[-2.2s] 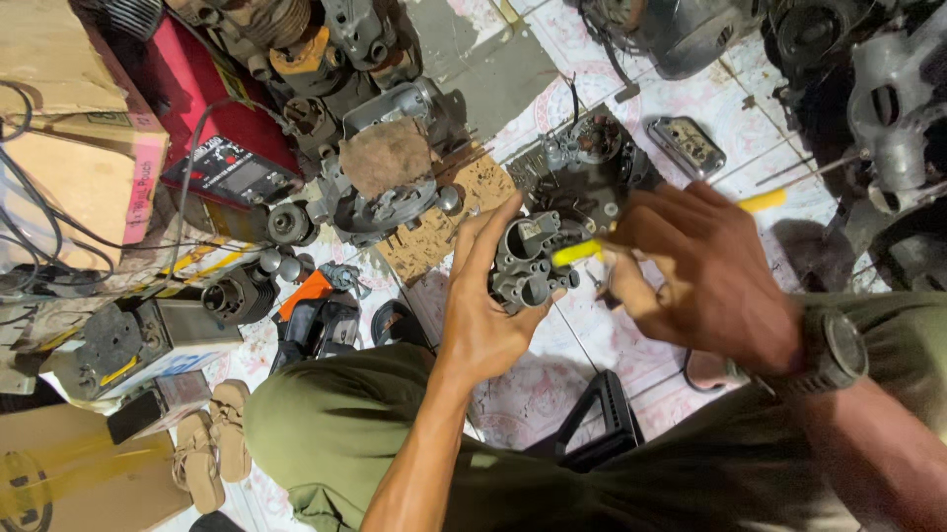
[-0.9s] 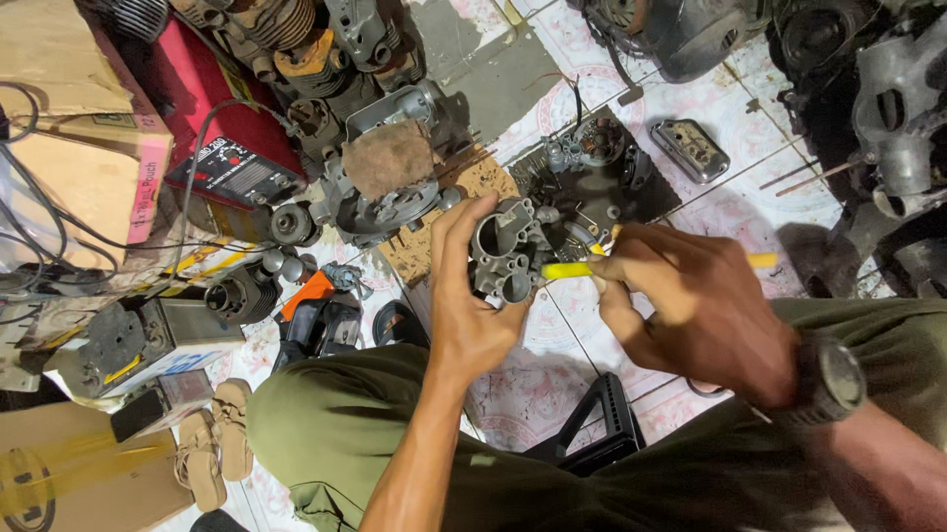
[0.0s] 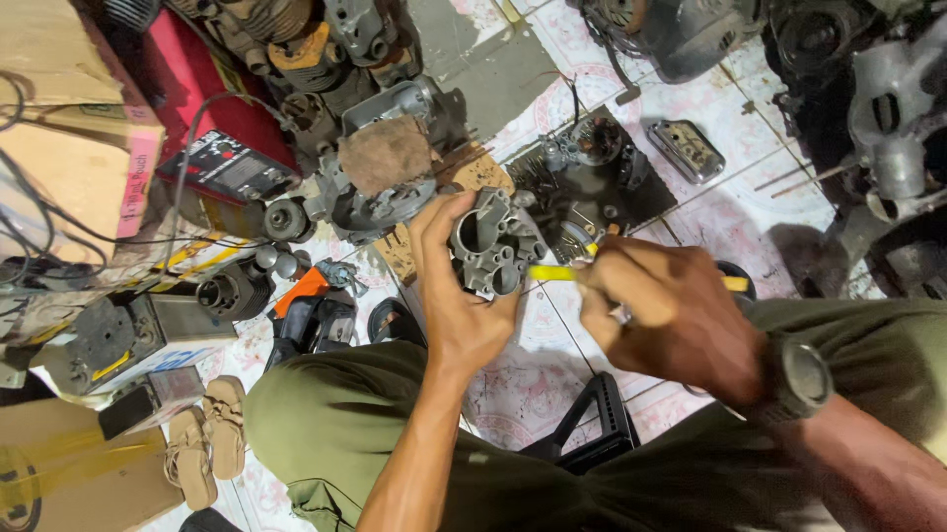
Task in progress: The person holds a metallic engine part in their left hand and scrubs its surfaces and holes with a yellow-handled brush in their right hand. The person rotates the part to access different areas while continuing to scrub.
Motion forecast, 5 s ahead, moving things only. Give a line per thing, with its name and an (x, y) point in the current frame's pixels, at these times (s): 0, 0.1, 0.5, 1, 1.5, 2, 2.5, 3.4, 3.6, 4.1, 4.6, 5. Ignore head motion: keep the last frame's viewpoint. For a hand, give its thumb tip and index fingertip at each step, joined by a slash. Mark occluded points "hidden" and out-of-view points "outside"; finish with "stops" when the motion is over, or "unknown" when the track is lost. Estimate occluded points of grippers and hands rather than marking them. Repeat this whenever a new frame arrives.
gray metal carburetor body: (494, 245) (492, 245) (499, 248) (495, 245) (492, 253) (496, 250) (507, 253) (519, 253) (516, 258) (509, 256) (524, 257) (525, 261)
yellow-handled brush: (636, 278) (635, 274) (622, 273) (667, 254) (654, 266) (632, 279) (619, 277) (602, 268) (613, 267) (629, 251) (626, 259) (631, 267)
left hand: (512, 276)/(472, 205) (515, 270)/(472, 205) (524, 266)/(473, 207) (515, 267)/(468, 207) (513, 273)/(465, 213) (520, 274)/(467, 215) (528, 279)/(482, 221) (553, 279)/(486, 228) (565, 283)/(485, 231) (554, 278)/(479, 229) (567, 283)/(492, 228) (568, 288)/(498, 227)
right hand: (588, 287)/(593, 296) (593, 286)/(588, 284) (587, 283)/(586, 283) (611, 269)/(624, 286) (607, 279)/(603, 277) (593, 292)/(592, 294) (587, 286)/(596, 289) (575, 295)/(583, 292) (588, 288)/(598, 292) (595, 283)/(605, 287) (588, 290)/(599, 297) (593, 291)/(603, 300)

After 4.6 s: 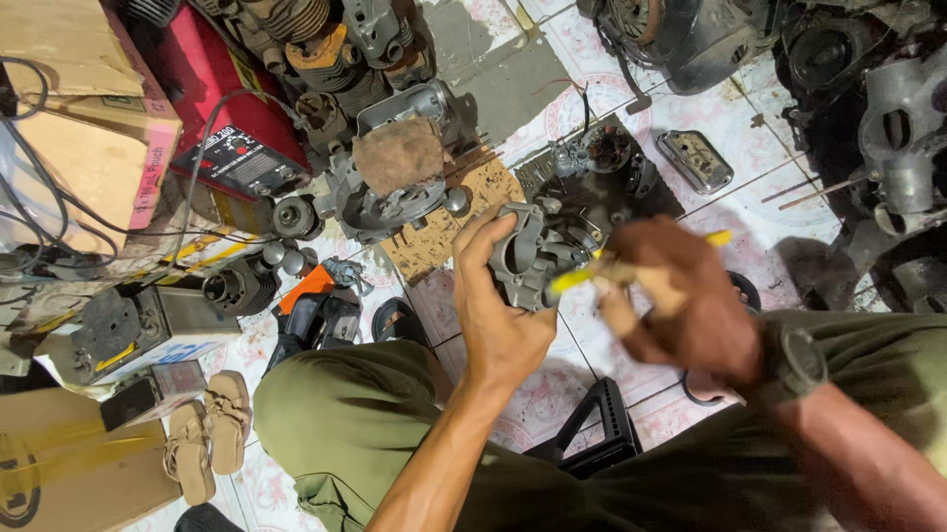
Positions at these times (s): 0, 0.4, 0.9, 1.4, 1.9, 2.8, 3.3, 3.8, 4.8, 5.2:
gray metal carburetor body: (537, 256) (538, 260) (538, 260) (538, 260) (543, 260) (548, 263) (542, 266) (542, 267) (548, 272) (552, 271)
yellow-handled brush: (639, 260) (644, 267) (657, 253) (661, 241) (656, 243) (648, 258) (655, 245) (650, 255) (643, 237) (643, 237)
left hand: (579, 283)/(507, 226) (580, 287)/(513, 225) (583, 288)/(513, 225) (583, 288)/(518, 227) (593, 294)/(526, 229) (572, 291)/(528, 230) (575, 295)/(523, 233) (576, 294)/(523, 234) (586, 309)/(530, 220) (588, 315)/(523, 220)
right hand: (600, 290)/(611, 297) (607, 290)/(616, 300) (610, 284)/(621, 287) (615, 276)/(620, 285) (617, 282)/(629, 294) (613, 288)/(616, 296) (615, 282)/(613, 291) (610, 290)/(613, 298) (656, 259)/(657, 241) (649, 262)/(652, 245)

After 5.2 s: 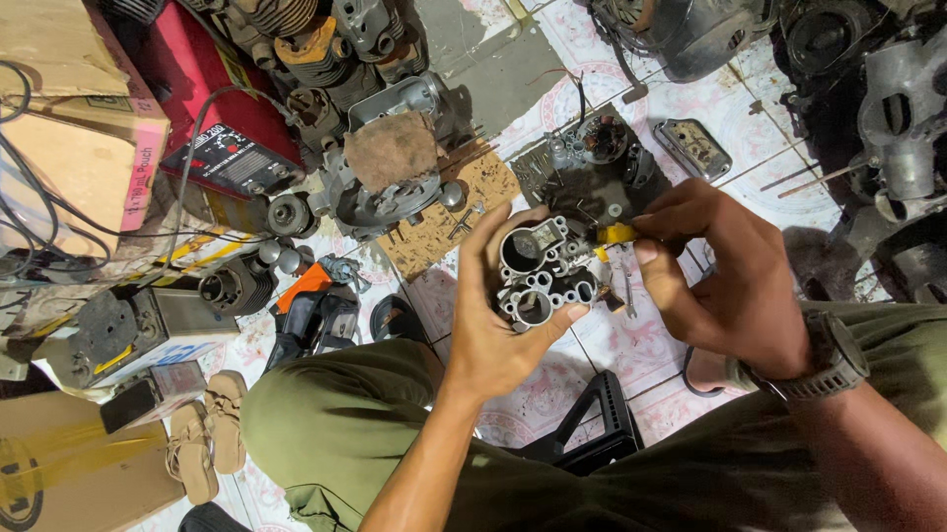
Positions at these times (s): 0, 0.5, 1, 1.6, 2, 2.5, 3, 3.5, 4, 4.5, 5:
gray metal carburetor body: (543, 269) (545, 266) (534, 262) (536, 265) (540, 263) (544, 276) (525, 269) (480, 288) (465, 294) (477, 290) (475, 289)
yellow-handled brush: (636, 232) (666, 245) (655, 242) (646, 257) (667, 250) (659, 227) (683, 253) (600, 290) (542, 368) (558, 345) (560, 344)
left hand: (580, 314)/(512, 216) (581, 306)/(521, 221) (556, 296)/(513, 221) (540, 307)/(515, 224) (554, 302)/(521, 228) (561, 312)/(522, 239) (538, 314)/(515, 228) (489, 335)/(470, 239) (424, 290)/(460, 251) (441, 262)/(465, 266) (442, 266)/(457, 276)
right hand: (642, 257)/(645, 240) (626, 270)/(628, 245) (615, 277)/(620, 276) (610, 282)/(616, 289) (623, 287)/(630, 287) (675, 263)/(671, 231) (661, 290)/(625, 256) (601, 331)/(623, 350) (586, 502)/(509, 341) (543, 357)/(510, 322) (539, 339)/(511, 319)

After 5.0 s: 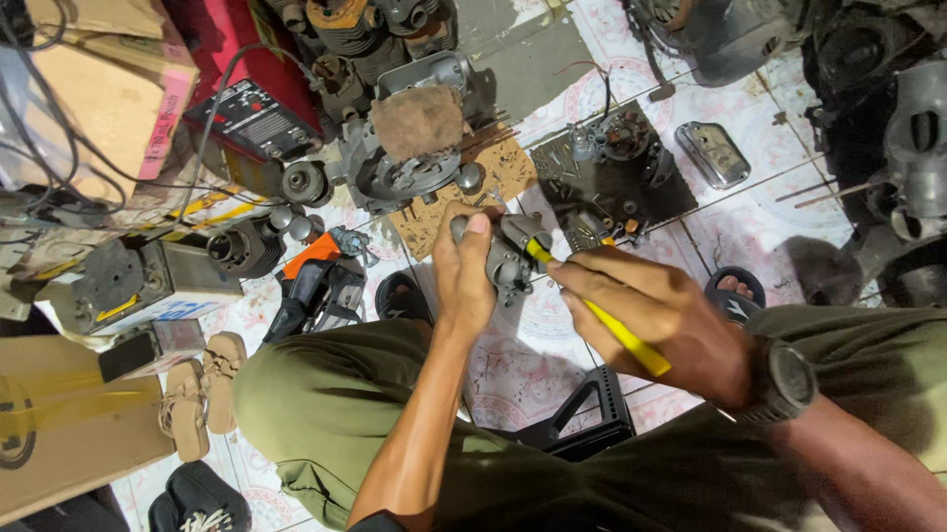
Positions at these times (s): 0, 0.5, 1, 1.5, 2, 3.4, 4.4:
gray metal carburetor body: (506, 256) (496, 252) (509, 257) (509, 261) (495, 247) (483, 243) (495, 247)
yellow-handled brush: (596, 309) (686, 329) (591, 310) (598, 307) (644, 312) (674, 332) (634, 324)
left hand: (478, 227)/(488, 242) (453, 216)/(503, 216) (480, 223)/(508, 230) (484, 224)/(498, 240) (470, 221)/(486, 219) (442, 221)/(478, 214) (479, 239)/(486, 215)
right hand: (574, 303)/(550, 280) (654, 332)/(632, 297) (577, 306)/(554, 286) (588, 311)/(556, 281) (619, 328)/(596, 299) (642, 332)/(622, 299) (603, 327)/(582, 305)

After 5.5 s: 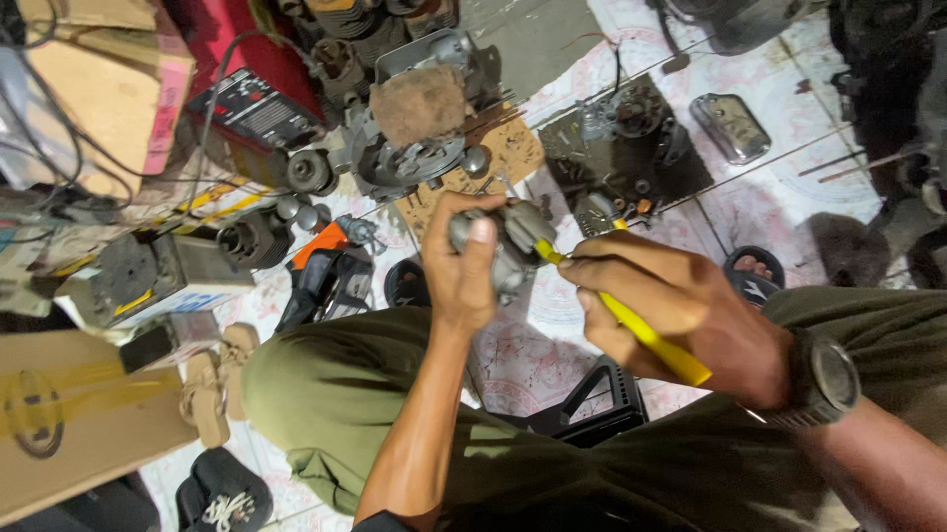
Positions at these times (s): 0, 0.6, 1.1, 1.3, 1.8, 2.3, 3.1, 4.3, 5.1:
gray metal carburetor body: (505, 247) (521, 253) (523, 246) (522, 246) (525, 250) (518, 247) (545, 256) (544, 259) (536, 264)
yellow-handled brush: (618, 310) (619, 295) (625, 286) (638, 283) (620, 297) (723, 254) (648, 270) (660, 275) (633, 283)
left hand: (485, 229)/(500, 214) (479, 212)/(522, 199) (466, 212)/(526, 205) (459, 210)/(525, 206) (466, 208)/(534, 212) (476, 207)/(556, 221) (486, 216)/(553, 239) (482, 223)/(539, 254) (481, 228)/(541, 249)
right hand: (590, 313)/(566, 285) (583, 308)/(575, 269) (600, 306)/(573, 264) (615, 297)/(598, 260) (674, 309)/(593, 286) (687, 267)/(678, 248) (632, 302)/(622, 238) (644, 315)/(621, 251) (675, 303)/(609, 272)

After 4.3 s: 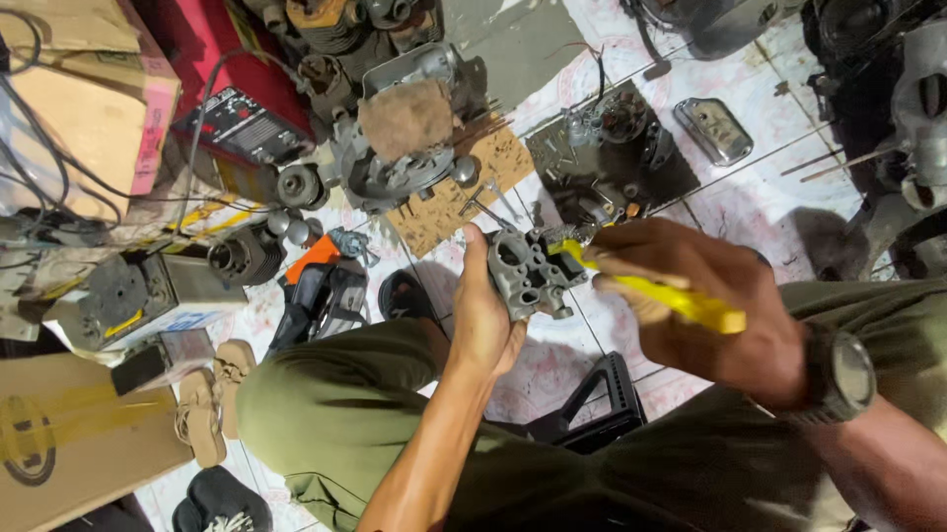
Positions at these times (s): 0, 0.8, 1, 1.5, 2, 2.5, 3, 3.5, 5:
gray metal carburetor body: (533, 273) (526, 278) (519, 272) (516, 283) (510, 287) (509, 279) (514, 273) (520, 272) (497, 276)
yellow-handled brush: (645, 287) (620, 294) (761, 262) (747, 301) (728, 346) (711, 357) (625, 347) (600, 333) (606, 340)
left hand: (471, 240)/(528, 268) (469, 245)/(530, 264) (466, 243)/(522, 257) (476, 244)/(517, 249) (467, 250)/(517, 250) (465, 242)/(508, 248) (468, 242)/(507, 245) (472, 243)/(511, 246) (447, 248)/(486, 244)
right hand: (632, 326)/(606, 265) (662, 313)/(597, 284) (697, 270)/(689, 264) (697, 308)/(705, 291) (692, 349)/(711, 333) (657, 355)/(676, 341) (585, 352)/(617, 338) (576, 348)/(597, 330) (564, 329)/(596, 325)

